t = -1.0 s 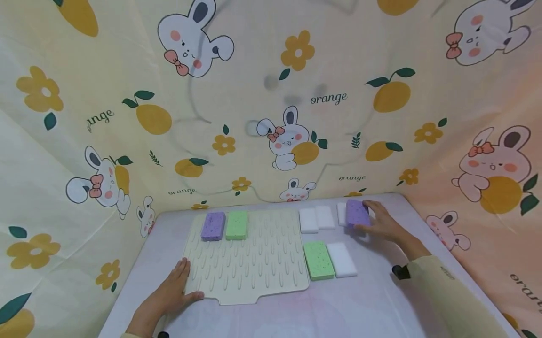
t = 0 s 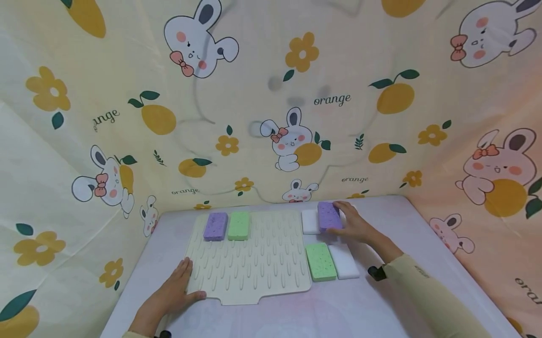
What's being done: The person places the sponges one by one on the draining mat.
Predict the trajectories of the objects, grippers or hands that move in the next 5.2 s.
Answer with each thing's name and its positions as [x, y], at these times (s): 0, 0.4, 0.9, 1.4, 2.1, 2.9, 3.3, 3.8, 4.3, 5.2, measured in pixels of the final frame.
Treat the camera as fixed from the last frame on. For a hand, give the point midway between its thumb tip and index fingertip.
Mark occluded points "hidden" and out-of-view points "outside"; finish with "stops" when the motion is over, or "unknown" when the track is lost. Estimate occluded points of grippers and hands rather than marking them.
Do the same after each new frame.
purple sponge: [329, 217] [317, 218] [300, 218] [288, 218] [272, 222] [266, 223] stops
right hand: [335, 216] [322, 218] [307, 218] [294, 218] [279, 221] [271, 222] [268, 223] [271, 221] [284, 217] [320, 219]

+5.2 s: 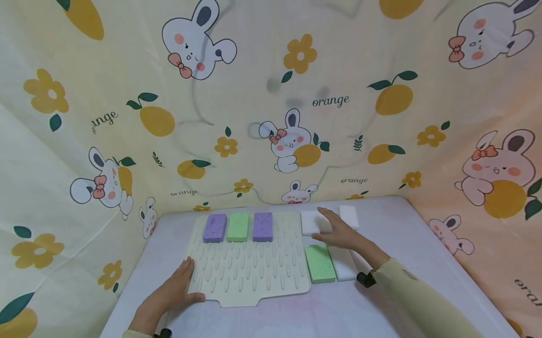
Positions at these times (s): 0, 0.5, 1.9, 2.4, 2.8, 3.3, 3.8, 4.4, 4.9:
white sponge: [349, 216] [349, 216] [348, 217] [348, 217] [348, 217] [348, 216] [346, 215] [340, 215] [332, 216]
right hand: [320, 221] [340, 218] [353, 214] [353, 216] [353, 216] [353, 215] [352, 214] [345, 213] [337, 214]

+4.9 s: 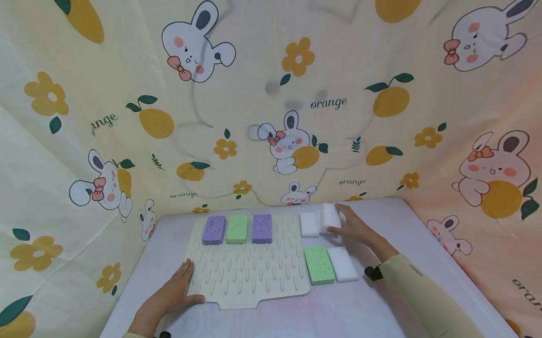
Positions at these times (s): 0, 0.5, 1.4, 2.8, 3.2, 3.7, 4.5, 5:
white sponge: [331, 217] [321, 219] [305, 222] [289, 226] stops
right hand: [336, 216] [326, 218] [310, 220] [295, 224] [293, 225] [294, 225] [312, 230] [324, 236]

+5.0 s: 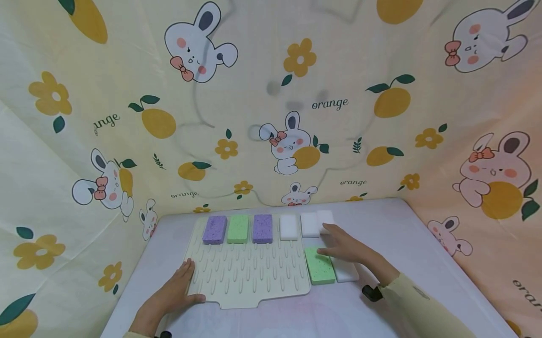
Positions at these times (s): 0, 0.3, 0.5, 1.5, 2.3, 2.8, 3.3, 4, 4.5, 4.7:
white sponge: [345, 269] [345, 269] [345, 269] [345, 269] [343, 264] [340, 254] [325, 252] [299, 251] [284, 250] [279, 251]
right hand: [325, 236] [331, 244] [335, 248] [349, 264] [352, 263] [350, 253] [335, 252] [309, 250] [294, 250] [290, 250]

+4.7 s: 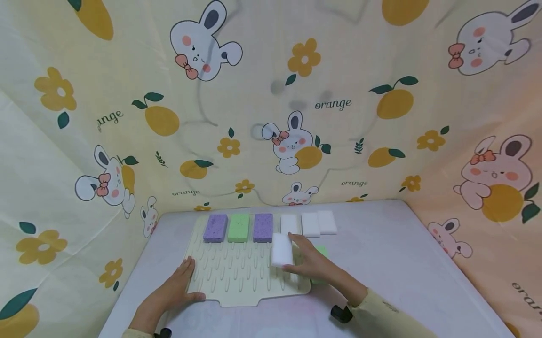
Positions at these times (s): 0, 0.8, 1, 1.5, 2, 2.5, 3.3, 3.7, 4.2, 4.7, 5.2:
white sponge: [282, 250] [260, 251] [253, 253] [240, 253] [225, 258] [216, 260] [211, 264] stops
right hand: [291, 249] [269, 251] [261, 252] [247, 252] [233, 256] [225, 259] [221, 262] [222, 261] [231, 255] [248, 252] [258, 253]

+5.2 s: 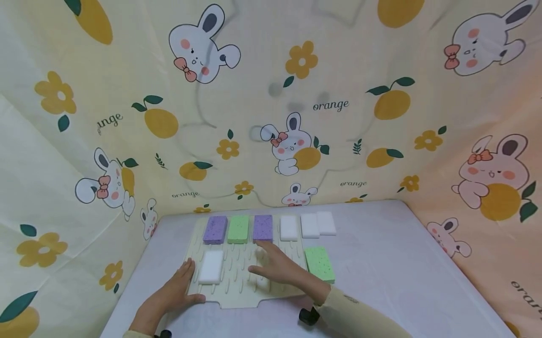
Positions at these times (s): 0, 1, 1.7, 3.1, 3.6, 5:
green sponge: [320, 265] [320, 265] [320, 265] [319, 264] [320, 264] [295, 260]
right hand: [258, 254] [294, 250] [316, 254] [328, 263] [328, 263] [304, 259]

